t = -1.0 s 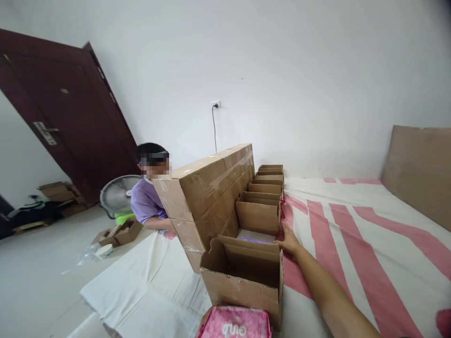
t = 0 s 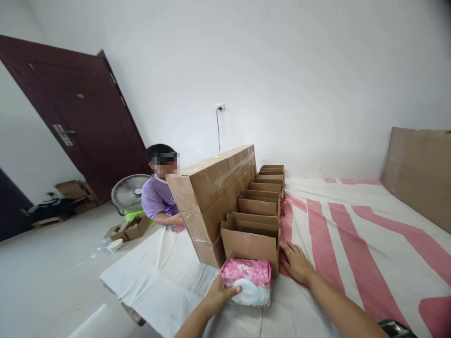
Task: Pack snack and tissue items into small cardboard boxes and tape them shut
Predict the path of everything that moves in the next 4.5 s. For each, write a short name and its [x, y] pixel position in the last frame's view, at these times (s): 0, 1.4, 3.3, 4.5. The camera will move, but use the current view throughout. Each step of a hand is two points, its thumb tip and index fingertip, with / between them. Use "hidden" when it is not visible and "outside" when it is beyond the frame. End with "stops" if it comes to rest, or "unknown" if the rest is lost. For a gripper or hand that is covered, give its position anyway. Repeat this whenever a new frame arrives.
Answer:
pink wet wipes pack: [247, 282] [246, 270] [248, 270] [250, 249]
open small cardboard box: [251, 242] [252, 232] hidden [256, 220]
left hand: [240, 287]/[240, 264] [238, 273]/[231, 256] [243, 280]/[234, 259] [245, 265]/[258, 246]
right hand: [283, 259]/[278, 245] [277, 256]/[277, 228] unknown

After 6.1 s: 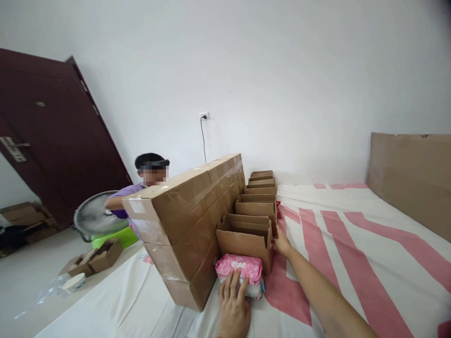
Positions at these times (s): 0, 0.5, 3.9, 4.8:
left hand: [240, 299]/[247, 277] [239, 295]/[247, 278] outside [198, 333]/[203, 317]

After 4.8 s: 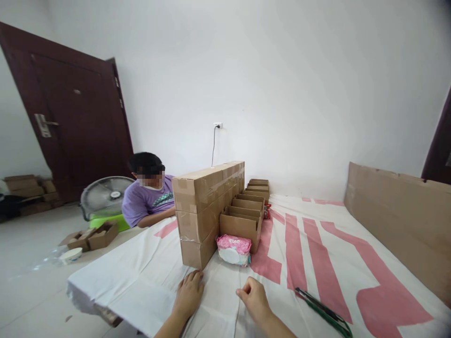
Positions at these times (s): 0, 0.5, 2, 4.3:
open small cardboard box: [240, 225] [240, 225] [240, 225] [248, 230]
left hand: [199, 282]/[202, 275] [195, 279]/[196, 279] [228, 251]/[218, 247] [231, 253]/[222, 249]
right hand: [242, 291]/[246, 295] [238, 305]/[242, 305] [254, 243]/[264, 227] [268, 236]/[269, 228]

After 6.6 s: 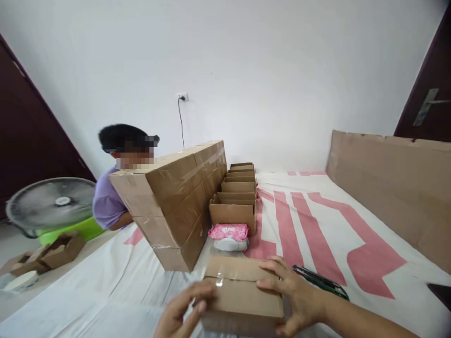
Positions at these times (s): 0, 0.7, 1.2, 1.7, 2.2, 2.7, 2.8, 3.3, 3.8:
small taped cardboard box: [243, 293] [253, 295] [255, 304] [255, 310] [255, 309] [255, 306] [253, 303] [251, 295] [251, 298]
green utility knife: [321, 281] [309, 275] [251, 255] [240, 250] [238, 245] [243, 238] [254, 233] [315, 276] hidden
right hand: outside/[255, 285] [318, 279]/[306, 268] [249, 263]/[238, 260] [224, 276]/[224, 270] [223, 285]/[226, 277] [238, 276]/[239, 275] [246, 269]/[248, 271] [325, 275]/[312, 276] [259, 264]/[250, 266]

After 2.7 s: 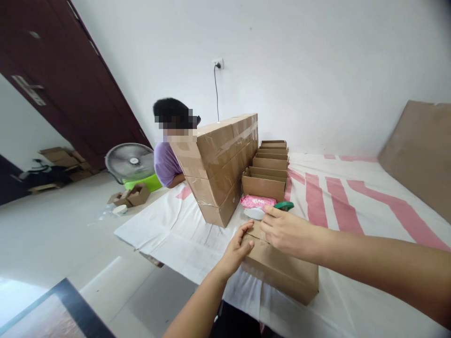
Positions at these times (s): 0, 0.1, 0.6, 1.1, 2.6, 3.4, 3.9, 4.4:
small taped cardboard box: [280, 266] [278, 263] [278, 257] [278, 259] [285, 259] [279, 251] [276, 254] [281, 267]
green utility knife: [278, 208] [290, 207] [345, 260] hidden [366, 273] stops
left hand: [253, 241]/[253, 225] [253, 241]/[253, 226] [254, 239]/[253, 227] [253, 239]/[253, 226] [271, 242]/[275, 246] [302, 315]/[320, 321] [244, 230]/[242, 229] [244, 269]/[252, 277]
right hand: [271, 239]/[271, 239] [279, 235]/[280, 237] [357, 262]/[340, 259] [290, 234]/[281, 234] [323, 262]/[317, 263] outside [360, 308]/[355, 309] [320, 326]/[302, 280]

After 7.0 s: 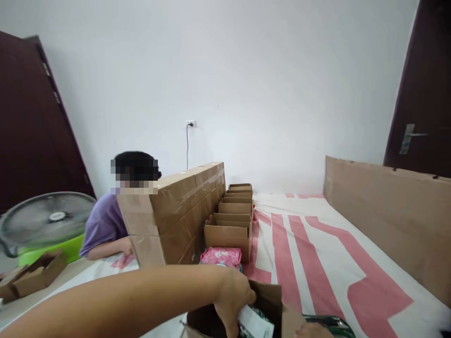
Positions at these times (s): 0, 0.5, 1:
small green and white packet: [254, 323] [239, 224] [235, 218]
left hand: outside/[249, 309] [232, 238]/[237, 217] [232, 224]/[231, 212]

